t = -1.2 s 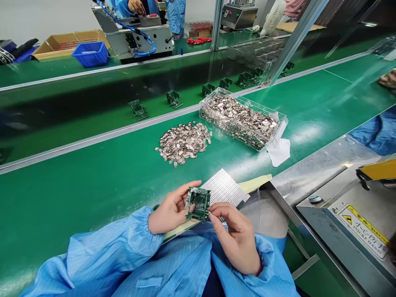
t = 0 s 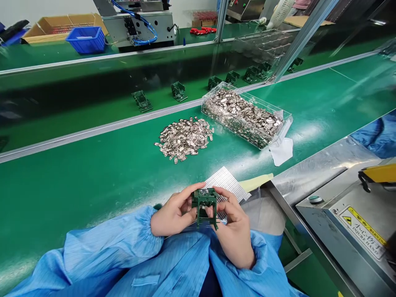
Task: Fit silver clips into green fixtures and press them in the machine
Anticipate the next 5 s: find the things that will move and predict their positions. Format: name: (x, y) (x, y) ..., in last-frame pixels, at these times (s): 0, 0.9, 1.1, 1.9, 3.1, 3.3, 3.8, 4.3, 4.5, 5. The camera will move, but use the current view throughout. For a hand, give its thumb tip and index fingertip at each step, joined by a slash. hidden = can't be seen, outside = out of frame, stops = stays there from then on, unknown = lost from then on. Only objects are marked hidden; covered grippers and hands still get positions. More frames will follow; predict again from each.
green plastic fixture: (205, 206) (203, 203) (202, 204) (202, 208) (244, 180) (242, 179) (241, 178) (244, 182) (245, 182) (273, 221)
sheet of small silver stickers: (228, 185) (228, 185) (228, 185) (228, 185) (244, 212) (248, 210) (254, 210) stops
left hand: (202, 208)/(206, 185) (202, 204)/(203, 187) (201, 205)/(203, 188) (203, 209)/(205, 191) (248, 186)/(241, 168) (245, 185)/(240, 168) (245, 182)/(239, 166) (242, 186)/(243, 169) (243, 186)/(243, 170) (263, 222)/(271, 196)
right hand: (208, 207)/(209, 214) (209, 203)/(209, 205) (208, 204)/(210, 207) (204, 211)/(212, 213) (246, 196)/(238, 206) (246, 198)/(236, 207) (245, 206)/(241, 208) (246, 186)/(243, 186) (244, 182)/(243, 187) (270, 241)/(290, 201)

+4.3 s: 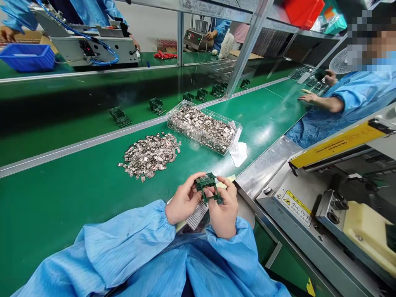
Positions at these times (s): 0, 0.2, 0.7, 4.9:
green plastic fixture: (208, 186) (208, 186) (229, 217) hidden
left hand: (206, 191)/(206, 175) (206, 191)/(206, 175) (221, 220)/(227, 194) (9, 171)/outside
right hand: (209, 190)/(207, 190) (207, 187)/(208, 192) (227, 236)/(237, 196) unknown

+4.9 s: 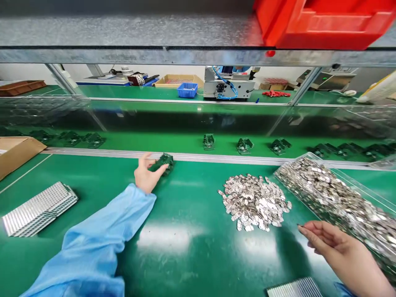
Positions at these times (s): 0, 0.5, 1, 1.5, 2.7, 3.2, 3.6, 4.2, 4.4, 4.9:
green plastic fixture: (163, 163) (198, 212) outside outside outside outside outside outside outside outside
sheet of small silver stickers: (296, 290) (296, 290) (296, 290) (296, 290) (296, 290) (296, 290) outside outside stops
left hand: (166, 164)/(150, 153) (196, 234)/(192, 188) outside/(270, 289) outside outside outside outside outside outside outside

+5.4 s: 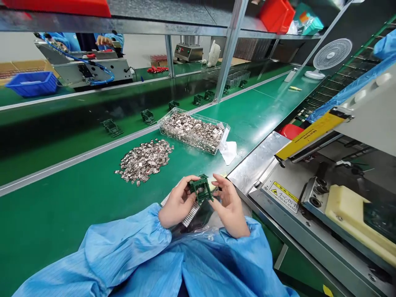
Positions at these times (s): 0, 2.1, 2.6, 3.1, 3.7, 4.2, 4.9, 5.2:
green plastic fixture: (381, 221) (261, 196) (73, 132) (81, 132) stops
sheet of small silver stickers: (191, 214) (191, 214) (191, 214) (185, 198) (192, 196) (190, 195) (184, 194) (184, 194)
left hand: (200, 193)/(201, 181) (262, 205)/(268, 188) (97, 130)/(98, 122) unknown

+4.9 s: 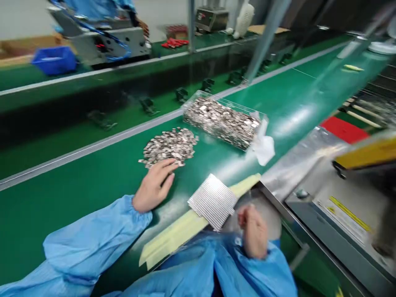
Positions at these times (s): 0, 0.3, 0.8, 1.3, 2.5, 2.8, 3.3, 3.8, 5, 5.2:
green plastic fixture: hidden outside outside (73, 186) (199, 220) (196, 221) (193, 225) (198, 236) (230, 191) (223, 188)
left hand: (171, 177)/(178, 169) (40, 180)/(34, 179) outside (94, 186)/(78, 176) (204, 221)/(200, 199) (200, 224)/(200, 202) (196, 216)/(198, 203) (199, 224)/(201, 209) (220, 189)/(218, 177) (218, 189)/(214, 174)
right hand: (248, 204)/(237, 215) (191, 171)/(194, 170) (175, 160)/(183, 157) (187, 163)/(192, 166) (208, 214)/(208, 217) (204, 214)/(205, 219) (204, 215)/(207, 217) (203, 222)/(210, 225) (222, 216)/(223, 228) (227, 217)/(227, 223)

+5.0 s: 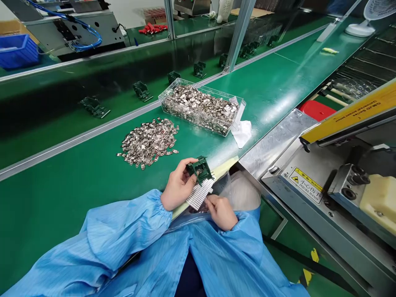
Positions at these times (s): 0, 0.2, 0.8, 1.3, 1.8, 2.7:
green plastic fixture: hidden hidden hidden outside outside (256, 185)
green plastic fixture: (200, 170) (196, 168) (199, 172) (201, 176) outside outside
left hand: (198, 173)/(197, 162) (195, 173)/(193, 160) (195, 178)/(197, 165) (194, 180)/(198, 167) (337, 227)/(361, 201) (270, 205)/(274, 181)
right hand: (203, 198)/(206, 209) (207, 198)/(208, 204) (200, 175)/(199, 175) (204, 181)/(212, 172) outside outside

